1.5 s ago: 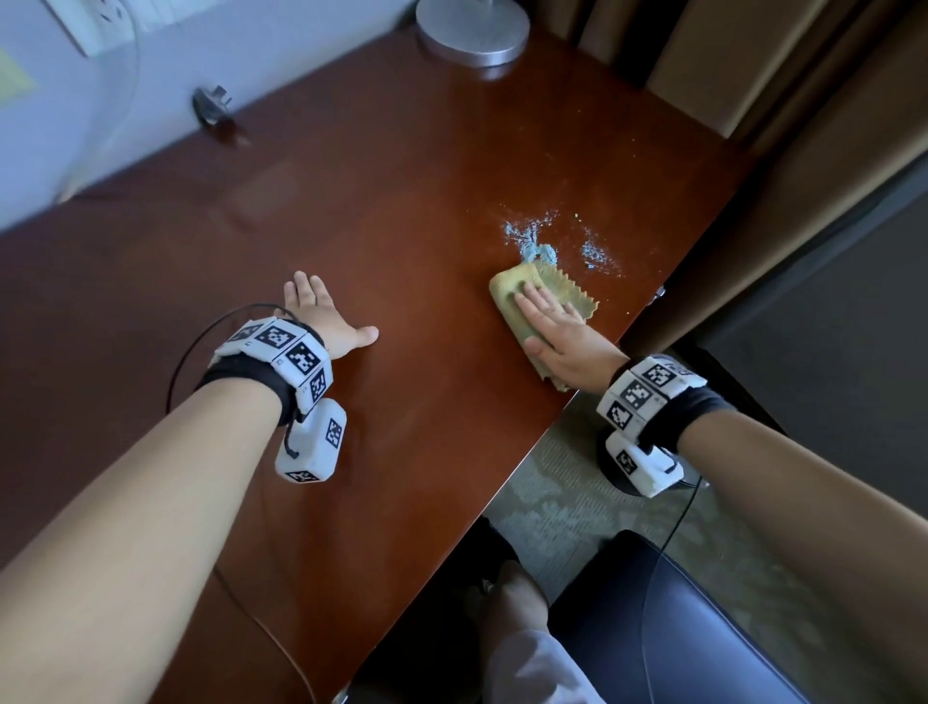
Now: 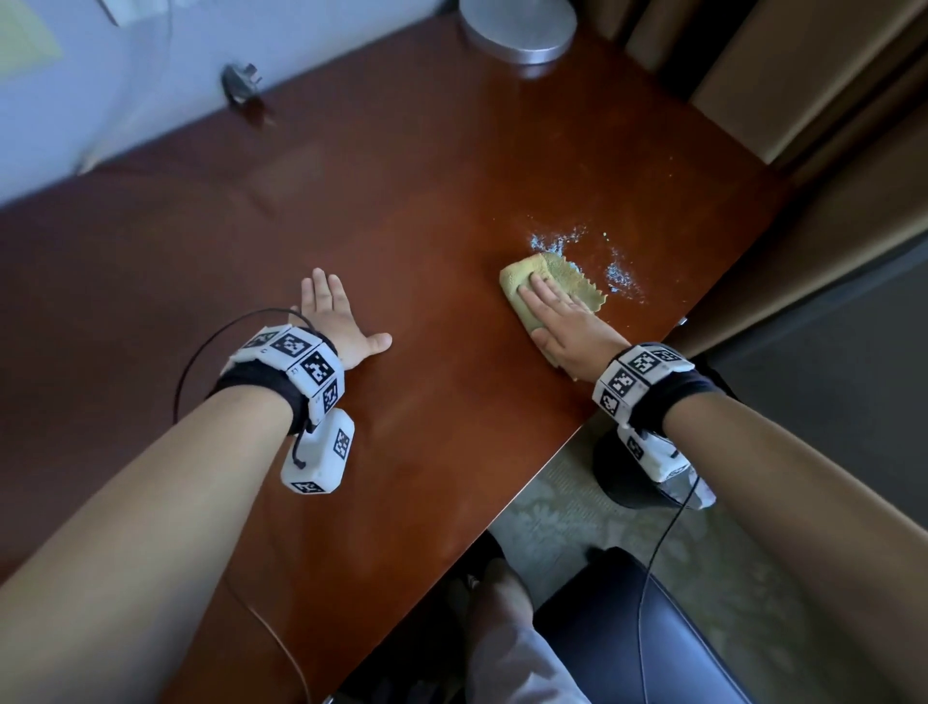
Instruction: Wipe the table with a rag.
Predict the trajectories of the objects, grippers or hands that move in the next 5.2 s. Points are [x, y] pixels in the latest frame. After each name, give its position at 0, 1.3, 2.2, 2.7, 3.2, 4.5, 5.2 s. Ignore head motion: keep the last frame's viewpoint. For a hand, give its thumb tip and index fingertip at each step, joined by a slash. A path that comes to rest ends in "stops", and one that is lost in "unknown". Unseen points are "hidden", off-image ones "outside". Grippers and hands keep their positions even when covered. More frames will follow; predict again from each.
yellow-green rag: [550, 298] [553, 291] [581, 385] [626, 360] [653, 322] [677, 294] [648, 267]
left hand: [388, 336]/[324, 277] [388, 338]/[324, 280] [386, 337]/[323, 278] [386, 337]/[323, 278] [429, 299]/[372, 248] [435, 307]/[374, 235] [435, 306]/[374, 234]
right hand: [532, 329]/[523, 285] [530, 324]/[525, 276] [551, 421]/[560, 367] [593, 371]/[622, 337] [621, 330]/[655, 301] [652, 305]/[671, 267] [632, 281]/[640, 229]

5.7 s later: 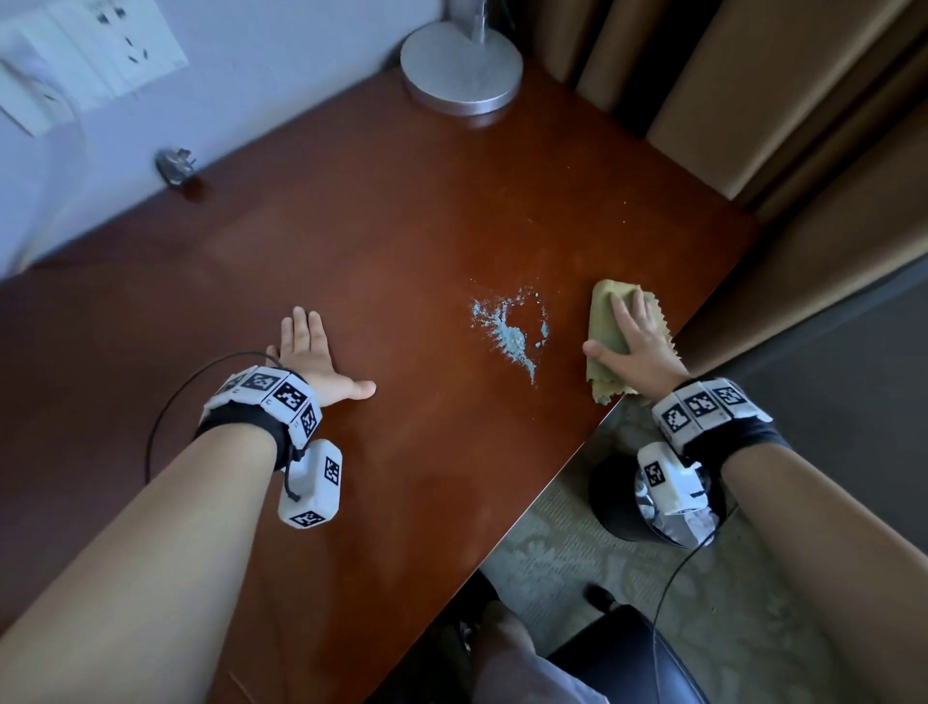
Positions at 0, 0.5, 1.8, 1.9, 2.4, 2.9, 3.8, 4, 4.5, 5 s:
yellow-green rag: [624, 332] [633, 324] [662, 310] [681, 297] [697, 261] [633, 305] [620, 283] [606, 307] [637, 304] [731, 244]
left hand: [373, 387]/[307, 315] [372, 387]/[306, 315] [382, 350]/[312, 313] [385, 345]/[326, 306] [395, 341]/[345, 288] [396, 341]/[345, 289] [395, 343]/[344, 288] [395, 343]/[344, 287] [395, 339]/[342, 286] [411, 318]/[341, 281]
right hand: [582, 344]/[615, 293] [605, 328]/[622, 289] [642, 304]/[652, 275] [668, 290]/[680, 265] [672, 256]/[683, 233] [615, 302]/[606, 274] [593, 292]/[584, 258] [589, 315]/[572, 279] [614, 312]/[612, 271] [719, 240]/[730, 218]

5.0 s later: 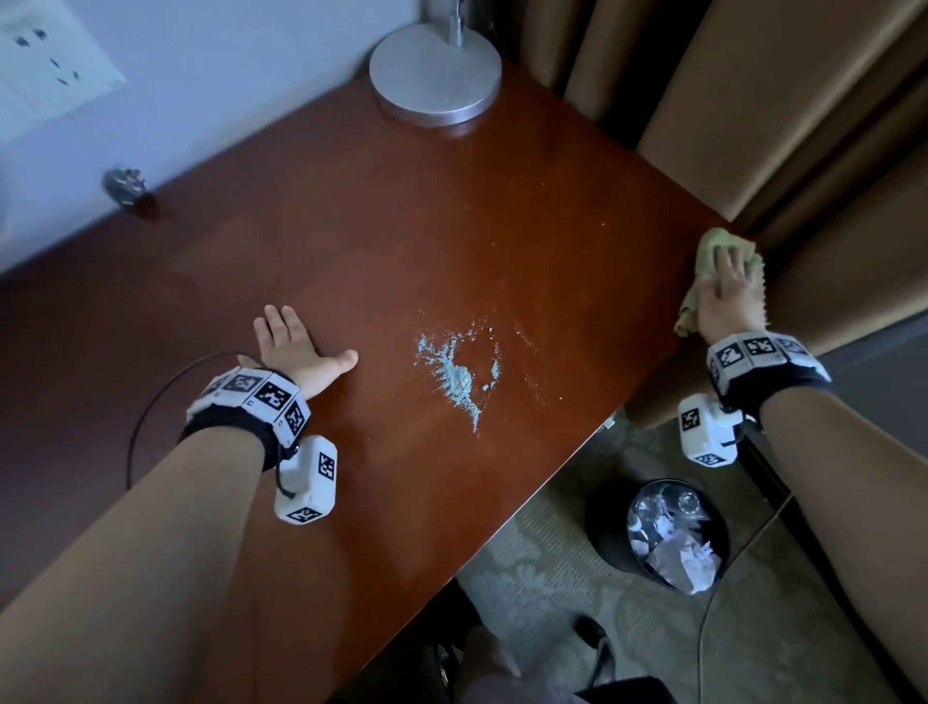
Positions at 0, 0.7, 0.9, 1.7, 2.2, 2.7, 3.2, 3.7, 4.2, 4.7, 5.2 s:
yellow-green rag: [722, 276] [717, 256] [665, 285] [698, 277] [699, 241] [626, 308] [705, 244] [637, 279] [659, 288] [666, 213] [606, 289]
right hand: [706, 271]/[723, 245] [681, 247]/[696, 220] [629, 283]/[636, 244] [671, 268]/[689, 237] [674, 235]/[691, 199] [604, 318]/[594, 269] [677, 238]/[717, 198] [606, 280]/[595, 243] [633, 280]/[641, 233] [653, 198]/[674, 171] [576, 290]/[568, 243]

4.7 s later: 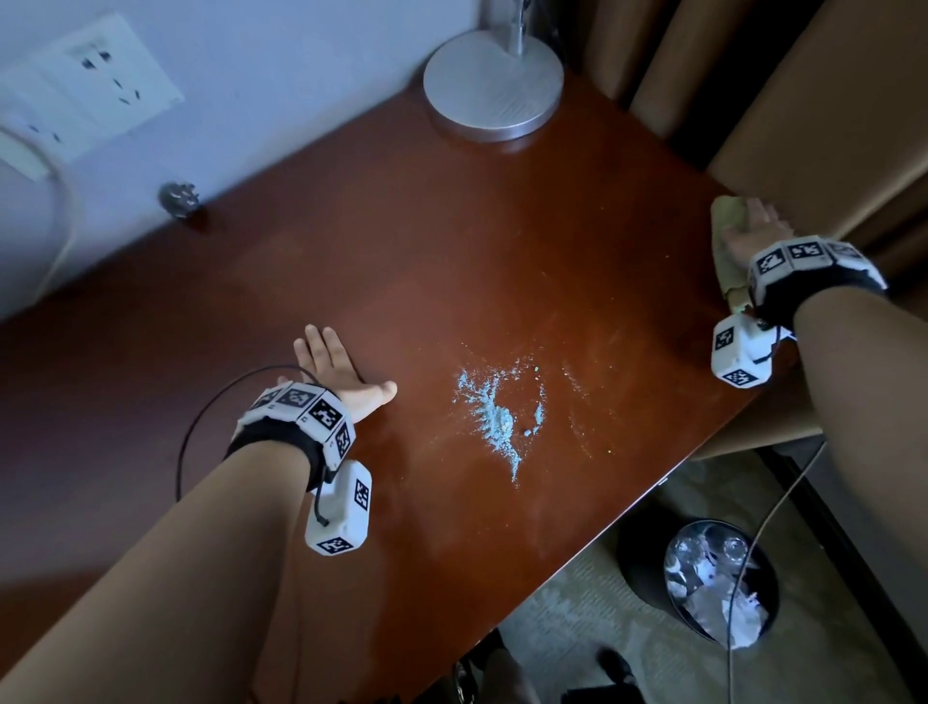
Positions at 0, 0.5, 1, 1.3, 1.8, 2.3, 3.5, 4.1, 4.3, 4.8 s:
yellow-green rag: [741, 244] [668, 331] [717, 283] [706, 228] [634, 303] [664, 324] [611, 211] [580, 291] [626, 249] [587, 302]
left hand: [392, 382]/[322, 331] [392, 382]/[323, 330] [393, 376]/[323, 333] [393, 379]/[324, 330] [394, 375]/[322, 334] [393, 368]/[322, 340] [393, 366]/[323, 346] [392, 363]/[325, 345] [392, 368]/[323, 342] [391, 373]/[320, 343]
right hand: [727, 228]/[753, 198] [633, 330]/[627, 277] [692, 270]/[709, 226] [688, 214]/[717, 185] [600, 301]/[598, 259] [633, 321]/[637, 266] [589, 203]/[590, 167] [561, 299]/[542, 252] [603, 246]/[600, 200] [567, 302]/[551, 255]

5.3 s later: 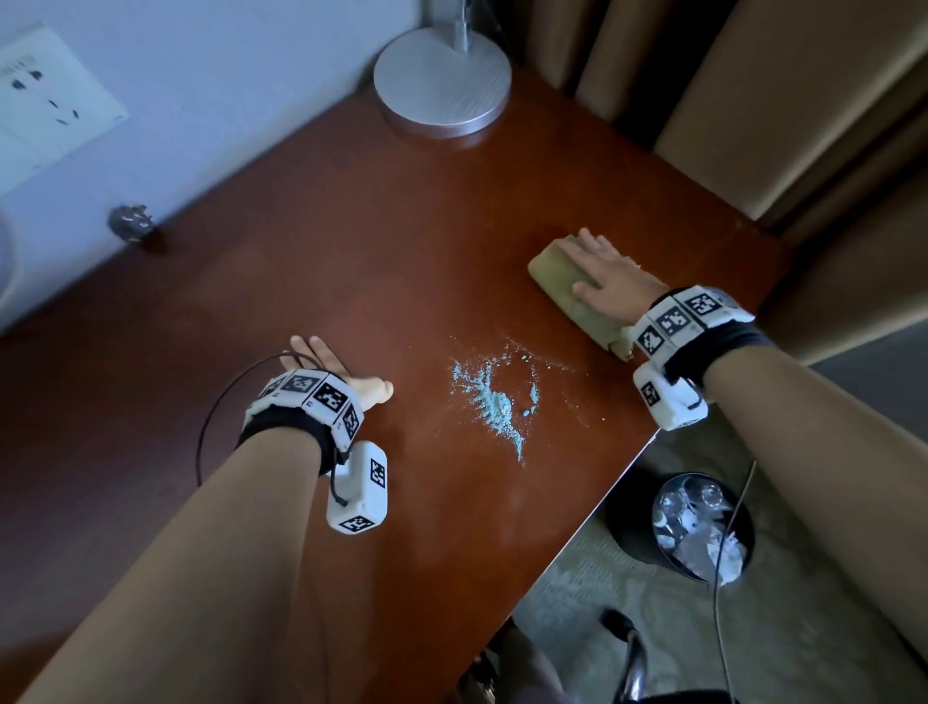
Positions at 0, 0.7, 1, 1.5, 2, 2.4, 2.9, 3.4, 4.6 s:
yellow-green rag: [586, 290] [652, 288] [723, 267] [719, 250] [740, 270] [726, 286] [713, 248] [678, 225] [575, 167]
left hand: [386, 375]/[307, 350] [385, 369]/[309, 353] [381, 357]/[317, 372] [371, 349]/[326, 381] [378, 366]/[310, 361] [377, 371]/[304, 357] [379, 368]/[307, 360] [379, 380]/[302, 346] [383, 380]/[302, 348]
right hand: [571, 286]/[558, 240] [654, 303]/[628, 257] [710, 271]/[693, 227] [695, 236]/[713, 198] [714, 254]/[736, 217] [698, 281]/[700, 233] [685, 235]/[702, 194] [653, 216]/[663, 176] [556, 159]/[556, 123]

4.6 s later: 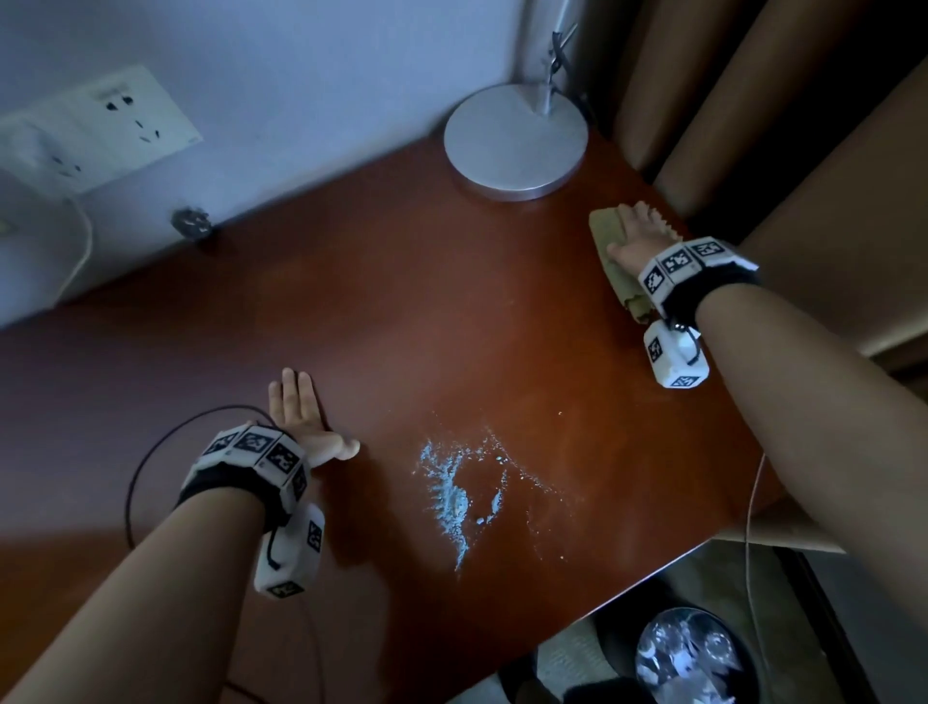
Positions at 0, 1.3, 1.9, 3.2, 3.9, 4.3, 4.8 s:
yellow-green rag: [629, 257] [500, 414] [588, 295] [657, 305] [625, 386] [594, 432] [588, 382]
left hand: [360, 433]/[296, 379] [355, 433]/[297, 382] [364, 411]/[296, 392] [353, 417]/[297, 392] [353, 421]/[297, 388] [360, 411]/[300, 397] [360, 422]/[294, 389]
right hand: [608, 246]/[620, 207] [489, 437]/[440, 398] [570, 290]/[548, 253] [644, 299]/[628, 264] [615, 391]/[595, 346] [567, 449]/[552, 391] [567, 391]/[553, 339]

